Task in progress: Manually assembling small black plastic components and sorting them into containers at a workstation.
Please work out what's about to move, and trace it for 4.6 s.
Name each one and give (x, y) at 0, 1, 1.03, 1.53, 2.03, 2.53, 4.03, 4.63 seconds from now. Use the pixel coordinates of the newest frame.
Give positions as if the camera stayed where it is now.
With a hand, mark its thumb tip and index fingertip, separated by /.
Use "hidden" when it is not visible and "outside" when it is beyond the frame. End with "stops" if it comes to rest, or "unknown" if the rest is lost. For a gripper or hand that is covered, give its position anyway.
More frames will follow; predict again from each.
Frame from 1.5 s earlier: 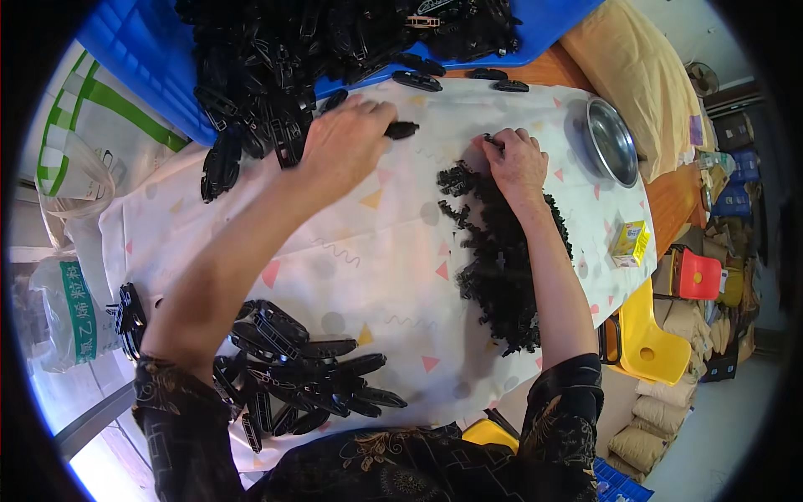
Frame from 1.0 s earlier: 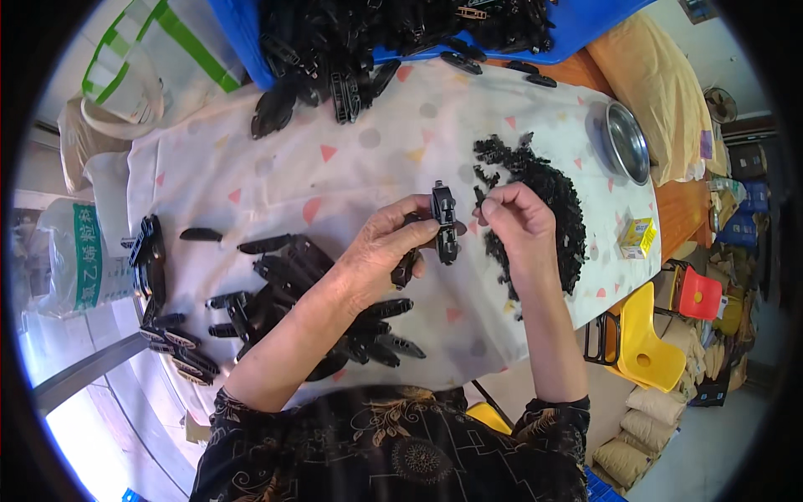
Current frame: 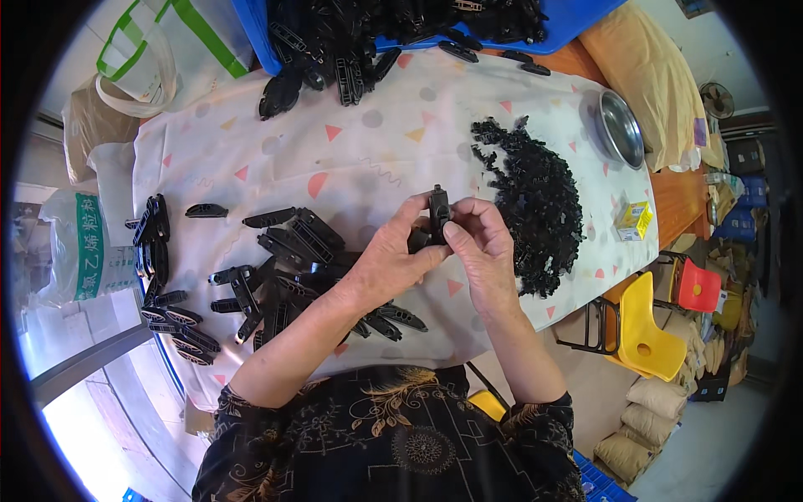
black hair clip: (349, 80) (349, 80) (349, 80) (338, 94) (411, 195) (426, 224) hidden (310, 171)
small black plastic insert: hidden hidden hidden (472, 170) (442, 207) hidden hidden hidden
left hand: (444, 249)/(440, 203) (372, 193)/(378, 163) (363, 162)/(366, 133) (341, 109)/(337, 87) (403, 204)/(406, 158) (416, 226)/(433, 206) (346, 241)/(365, 221) (262, 84)/(263, 68)
right hand: (447, 228)/(451, 211) (487, 159)/(490, 149) (487, 157)/(490, 148) (475, 175)/(476, 174) (450, 214)/(452, 211) (451, 240)/(448, 235) (489, 175)/(496, 170) (508, 165)/(514, 162)

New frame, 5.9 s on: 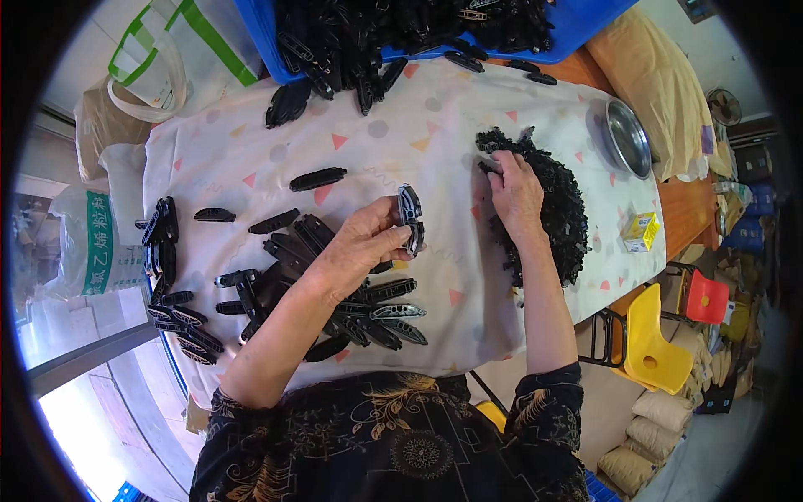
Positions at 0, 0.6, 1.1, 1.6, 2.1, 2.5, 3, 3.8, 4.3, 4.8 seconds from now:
black hair clip: (410, 220) (421, 224) (429, 224) (429, 225) (429, 223) (427, 224) (438, 220) (282, 191) stops
black hair clip: hidden hidden hidden hidden hidden hidden hidden hidden (340, 127) (443, 231)
small black plastic insert: (487, 164) (490, 169) (447, 220) (439, 231) hidden hidden hidden hidden hidden hidden
small black plastic insert: hidden hidden hidden hidden hidden hidden hidden (495, 177) (495, 212) (476, 230)
left hand: (408, 229)/(415, 214) (414, 231)/(425, 215) (424, 229)/(435, 214) (422, 235)/(434, 214) (419, 242)/(432, 214) (425, 254)/(426, 199) (417, 245)/(445, 198) (296, 108)/(287, 91) (331, 154)/(330, 132) (430, 226)/(449, 218)
right hand: (497, 173)/(498, 162) (491, 171)/(494, 167) (449, 224)/(457, 227) (442, 232)/(445, 234) (443, 231)/(445, 233) (432, 234)/(431, 209) (442, 232)/(443, 210) (500, 173)/(500, 167) (505, 223)/(510, 212) (486, 242)/(492, 234)

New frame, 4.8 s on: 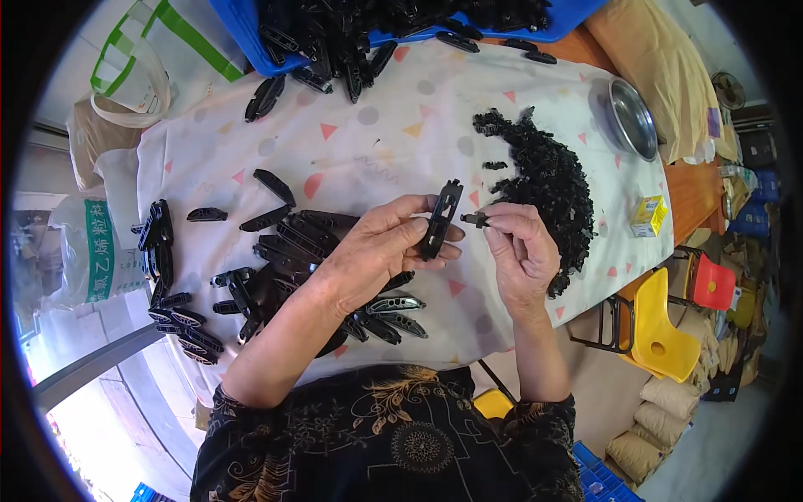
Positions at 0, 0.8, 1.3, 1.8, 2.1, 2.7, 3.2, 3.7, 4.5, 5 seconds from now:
black hair clip: (440, 220) (432, 267) (424, 216) (413, 227) (373, 215) (302, 196) stops
black hair clip: hidden hidden hidden hidden hidden (290, 104) (416, 176) (443, 198) (433, 201) (330, 195)
small black plastic insert: hidden hidden hidden hidden hidden (497, 167) (472, 203) (453, 210) hidden hidden
left hand: (425, 216)/(446, 206) (428, 258)/(448, 248) (415, 249)/(418, 191) (410, 246)/(417, 200) (314, 169)/(305, 152) (260, 110)/(272, 85) (417, 197)/(419, 176) (434, 230)/(431, 181) (425, 227)/(433, 171) (273, 143)/(275, 123)
right hand: (486, 231)/(491, 223) (451, 254)/(446, 248) (416, 231)/(418, 199) (428, 240)/(428, 218) (512, 183)/(507, 165) (500, 170)/(506, 166) (477, 209)/(479, 210) (457, 213)/(461, 214) (425, 211)/(430, 186) (517, 126)/(522, 119)

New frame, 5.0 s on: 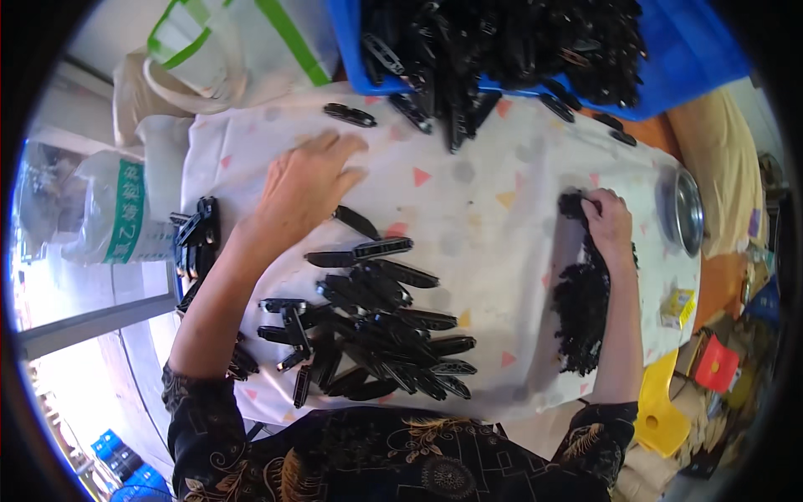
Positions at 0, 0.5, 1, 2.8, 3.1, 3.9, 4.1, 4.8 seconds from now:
black hair clip: (411, 251) (298, 224) stops
black hair clip: (350, 115) (362, 123) (517, 266) (415, 257) stops
black hair clip: (410, 113) (410, 113) (410, 113) (410, 113) (406, 115) (498, 247) (517, 273) (527, 283)
small black plastic insert: hidden (583, 187) (562, 275) hidden hidden hidden hidden hidden
small black plastic insert: hidden hidden hidden hidden hidden (564, 238) (559, 263) (538, 296)
left hand: (356, 176)/(362, 153) (346, 133)/(353, 117) (523, 293)/(519, 259) (424, 221)/(441, 198) (381, 121)/(401, 104) (510, 257)/(494, 239) (529, 283)/(516, 261) (514, 308)/(515, 261)
right hand: (587, 203)/(593, 196) (591, 197)/(593, 195) (568, 279)/(567, 277) (565, 224)/(565, 217) (573, 212)/(571, 206) (557, 245)/(569, 241) (551, 262)/(562, 268) (542, 302)/(540, 300)

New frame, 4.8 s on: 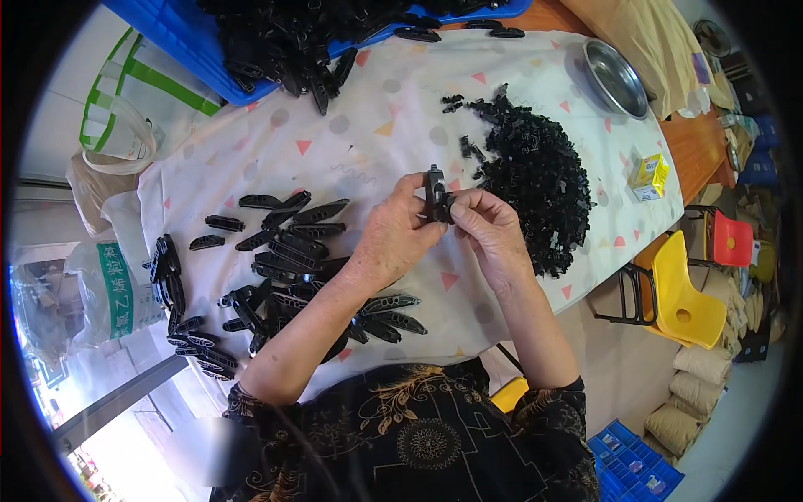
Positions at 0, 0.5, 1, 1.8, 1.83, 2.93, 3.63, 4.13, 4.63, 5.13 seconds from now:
black hair clip: (435, 196) (428, 191) (404, 181) (292, 174) stops
black hair clip: (319, 94) (319, 94) (319, 94) (318, 92) (319, 94) (454, 216) (428, 257) (407, 215) (388, 189) hidden
small black plastic insert: hidden hidden hidden (453, 150) (454, 148) (470, 216) hidden hidden hidden hidden
left hand: (438, 227)/(425, 183) (431, 222)/(420, 174) (406, 211)/(404, 152) (330, 99)/(310, 96) (330, 102)/(310, 98) (440, 210)/(443, 204) (427, 238)/(449, 238) (412, 236)/(423, 203) (394, 227)/(397, 169) (322, 118)/(341, 100)
right hand: (455, 207)/(456, 208) (438, 203)/(441, 201) (409, 196)/(409, 175) (464, 154)/(466, 148) (463, 153)/(466, 148) (475, 227)/(482, 223) (447, 246)/(444, 241) (429, 222)/(422, 201) (396, 210)/(397, 182) (490, 158)/(488, 145)

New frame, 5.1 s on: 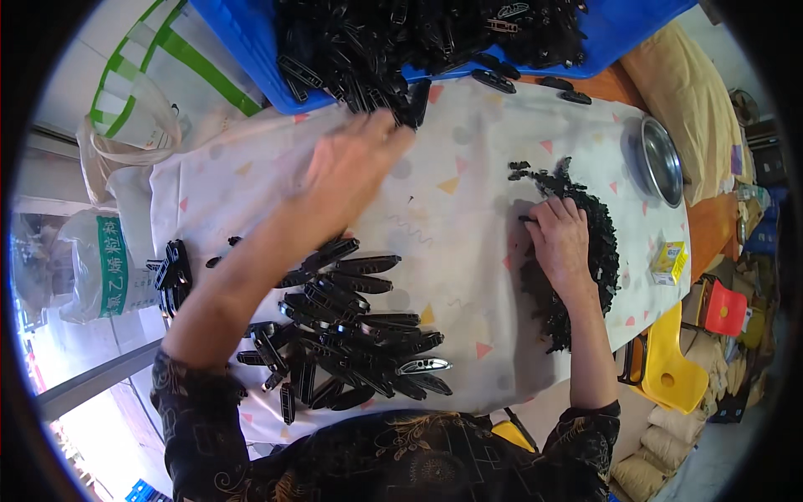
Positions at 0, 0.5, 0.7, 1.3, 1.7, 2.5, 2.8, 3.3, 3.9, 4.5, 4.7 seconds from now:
black hair clip: hidden (414, 146) (463, 252) (479, 295) (473, 309) (453, 265) (432, 273) hidden hidden hidden hidden
black hair clip: hidden hidden hidden hidden hidden hidden hidden (372, 101) (462, 240) (491, 274) (484, 270)
small black plastic insert: (526, 220) (532, 210) (511, 254) (508, 296) hidden hidden hidden hidden hidden hidden hidden
small black plastic insert: hidden hidden hidden hidden hidden hidden hidden (509, 164) (512, 256) (506, 280) hidden
left hand: (378, 158)/(403, 142) (415, 167)/(417, 145) (464, 253)/(469, 235) (477, 292)/(486, 272) (471, 304)/(483, 289) (445, 295)/(458, 235) (426, 289)/(446, 256) (368, 121)/(361, 100) (457, 258)/(452, 225) (480, 290)/(488, 251) (474, 285)/(479, 245)
right hand: (534, 226)/(536, 215) (529, 216)/(536, 204) (524, 255)/(522, 240) (516, 308)/(514, 299) (489, 331)/(492, 329) (453, 280)/(457, 247) (473, 256)/(473, 233) (517, 176)/(518, 167) (525, 259)/(522, 247) (516, 286)/(510, 287) (503, 283)/(500, 286)

